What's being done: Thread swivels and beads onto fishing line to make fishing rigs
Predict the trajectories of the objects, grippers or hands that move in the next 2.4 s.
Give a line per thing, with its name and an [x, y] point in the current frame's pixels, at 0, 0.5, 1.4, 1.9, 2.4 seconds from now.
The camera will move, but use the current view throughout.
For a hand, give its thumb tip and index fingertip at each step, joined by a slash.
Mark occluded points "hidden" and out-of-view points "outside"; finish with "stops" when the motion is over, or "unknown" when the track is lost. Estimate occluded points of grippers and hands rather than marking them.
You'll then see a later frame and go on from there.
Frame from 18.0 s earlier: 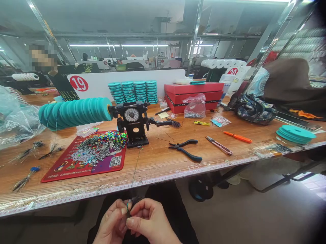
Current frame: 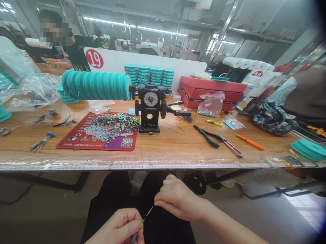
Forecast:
right hand: [157, 204]/[157, 206] [159, 201]/[160, 204] [154, 220]/[155, 221] [153, 223]/[151, 227] [160, 215]/[157, 220]

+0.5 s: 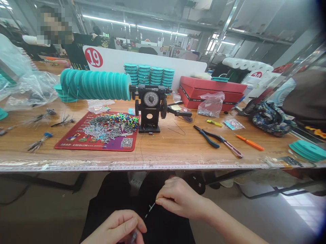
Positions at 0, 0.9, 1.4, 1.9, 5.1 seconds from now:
fishing line rig with beads and swivels: [146, 216] [150, 220] [147, 223] [148, 220] [143, 211]
right hand: [159, 202]/[160, 205] [155, 221]/[155, 222] [153, 224]/[151, 228] [161, 216]/[157, 221] [154, 217]/[149, 218]

